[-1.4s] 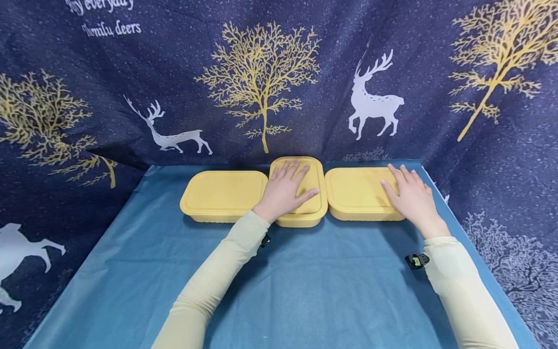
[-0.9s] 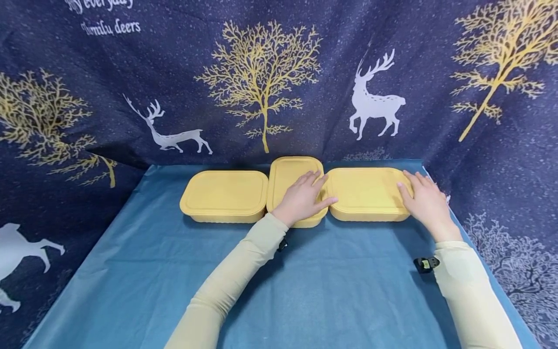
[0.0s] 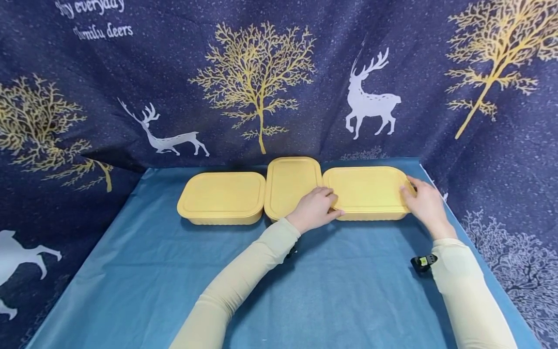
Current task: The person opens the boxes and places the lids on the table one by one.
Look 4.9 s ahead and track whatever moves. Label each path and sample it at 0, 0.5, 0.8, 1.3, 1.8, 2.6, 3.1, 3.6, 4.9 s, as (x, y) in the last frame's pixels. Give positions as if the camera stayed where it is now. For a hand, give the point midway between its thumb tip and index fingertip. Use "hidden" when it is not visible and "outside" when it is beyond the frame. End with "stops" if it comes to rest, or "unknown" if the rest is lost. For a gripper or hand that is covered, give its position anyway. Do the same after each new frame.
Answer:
yellow plastic lid: (368, 189) (370, 189) (375, 188) (382, 188) stops
yellow plastic box: (368, 214) (370, 214) (375, 213) (382, 212) stops
left hand: (339, 209) (340, 209) (343, 207) (351, 206) (352, 204) (361, 195) (346, 195) (350, 199) (351, 198)
right hand: (406, 182) (413, 184) (417, 185) (426, 185) (427, 185) (427, 185) (428, 185) (428, 185) (421, 174)

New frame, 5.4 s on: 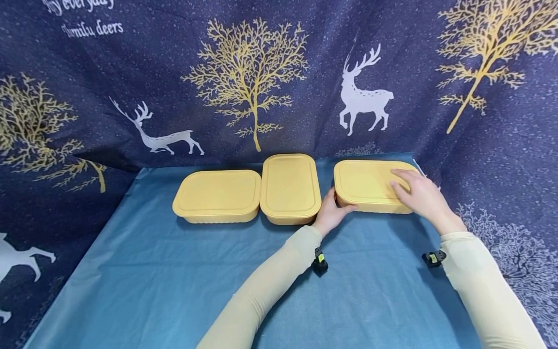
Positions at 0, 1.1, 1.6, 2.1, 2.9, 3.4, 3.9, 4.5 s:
right hand: (392, 176) (371, 202) (372, 201) (372, 200) (374, 200) (375, 197) stops

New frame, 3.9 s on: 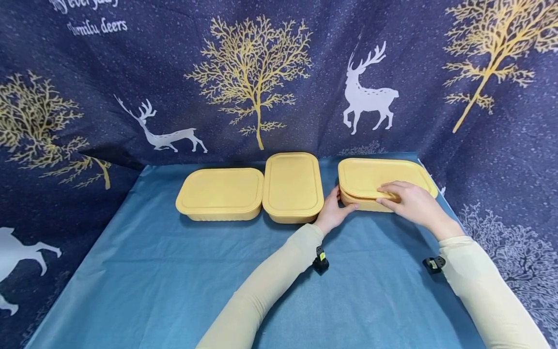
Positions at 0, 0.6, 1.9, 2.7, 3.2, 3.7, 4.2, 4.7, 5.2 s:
right hand: (379, 195) (376, 194) (373, 189) (372, 187) (373, 186) (379, 185) stops

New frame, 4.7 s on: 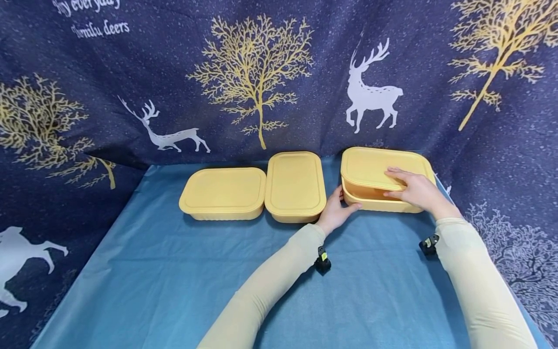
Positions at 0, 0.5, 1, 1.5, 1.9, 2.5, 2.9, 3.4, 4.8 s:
yellow plastic box: (385, 200) (388, 199) (396, 199) stops
left hand: (352, 193) (351, 192) (359, 177) (368, 179) (370, 181) (372, 181) (368, 179) (365, 177) (366, 165)
right hand: (385, 183) (385, 183) (388, 183) (387, 184) (389, 185) (391, 183) (394, 181) (412, 180) (429, 169)

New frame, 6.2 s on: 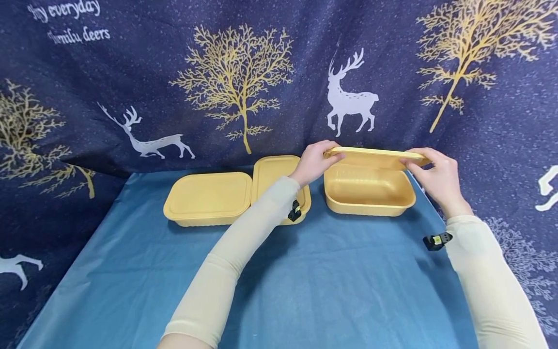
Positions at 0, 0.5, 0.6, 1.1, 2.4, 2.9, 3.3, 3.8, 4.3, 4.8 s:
yellow plastic lid: (378, 158) (380, 160) (380, 160) (379, 173) (380, 217) (382, 228) (383, 234) (383, 237) (382, 242) (386, 246)
left hand: (346, 153) (342, 155) (341, 157) (336, 171) (338, 208) (346, 218) (347, 220) (346, 220) (343, 225) (344, 228)
right hand: (406, 157) (413, 152) (414, 151) (415, 160) (413, 191) (414, 201) (413, 206) (410, 207) (405, 211) (407, 215)

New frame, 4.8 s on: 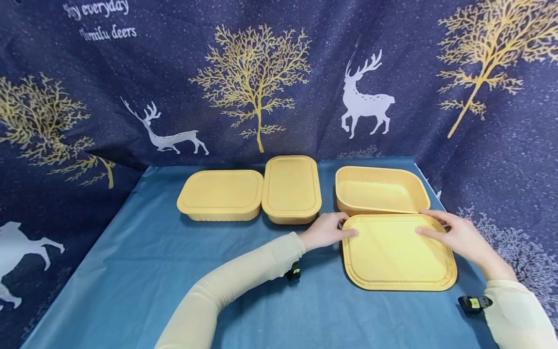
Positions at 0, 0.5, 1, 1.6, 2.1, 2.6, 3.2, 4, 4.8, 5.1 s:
left hand: (356, 230) (355, 232) (354, 236) (353, 238) (354, 239) (355, 238) (355, 238) (355, 218) (282, 184) (262, 182)
right hand: (421, 220) (420, 223) (416, 227) (416, 229) (416, 230) (415, 231) (415, 232) (430, 216) (390, 185) (373, 180)

